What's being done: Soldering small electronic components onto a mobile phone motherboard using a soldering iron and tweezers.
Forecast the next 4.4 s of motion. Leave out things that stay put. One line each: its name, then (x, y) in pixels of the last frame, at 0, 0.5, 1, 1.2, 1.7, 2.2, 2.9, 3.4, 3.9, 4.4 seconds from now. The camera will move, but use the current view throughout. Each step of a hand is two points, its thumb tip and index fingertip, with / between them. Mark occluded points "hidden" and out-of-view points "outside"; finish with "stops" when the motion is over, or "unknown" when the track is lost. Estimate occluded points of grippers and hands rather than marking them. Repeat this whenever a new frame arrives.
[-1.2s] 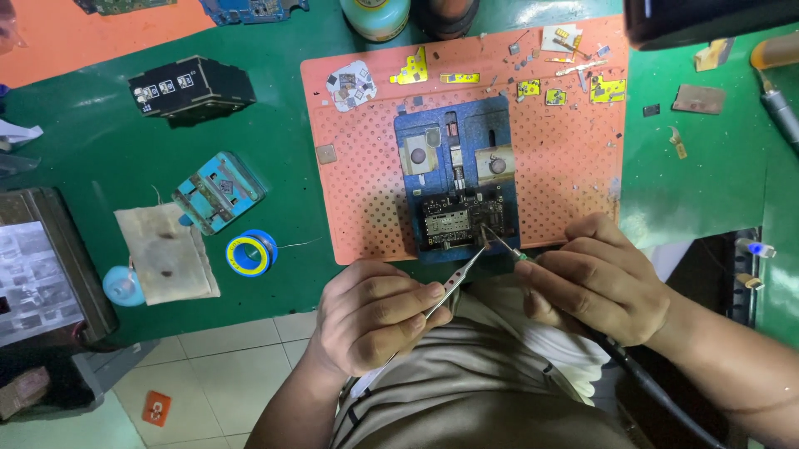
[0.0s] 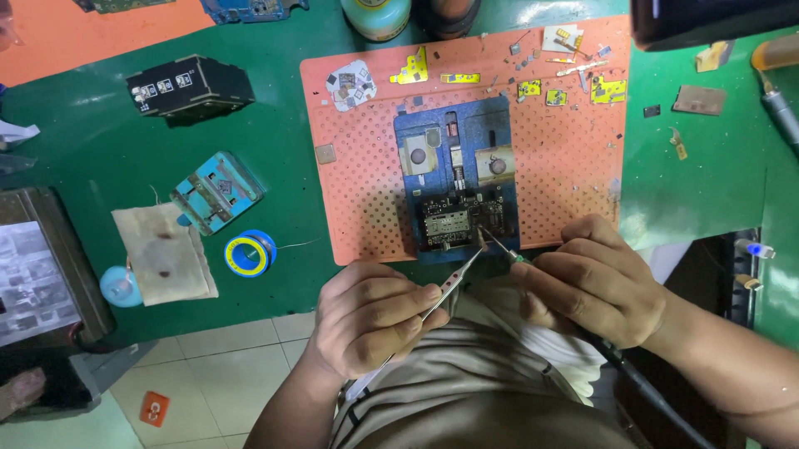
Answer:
soldering iron with green collar and black cord: (566, 303) (563, 303) (563, 302) (562, 301) (561, 298) (566, 299) (572, 300) (575, 301) (579, 302) (628, 306)
left hand: (449, 317)/(411, 326) (448, 317)/(410, 324) (447, 318)/(409, 325) (448, 316)/(409, 326) (448, 313)/(409, 323) (449, 313)/(411, 324) (451, 310)/(418, 322) (455, 310)/(422, 322) (457, 310)/(426, 320) (449, 327)/(408, 342)
right hand: (519, 292)/(518, 269) (518, 297)/(515, 270) (516, 291)/(514, 270) (516, 298)/(514, 268) (514, 292)/(511, 267) (520, 292)/(517, 265) (524, 290)/(524, 264) (525, 292)/(526, 266) (529, 292)/(529, 265) (585, 299)/(591, 273)

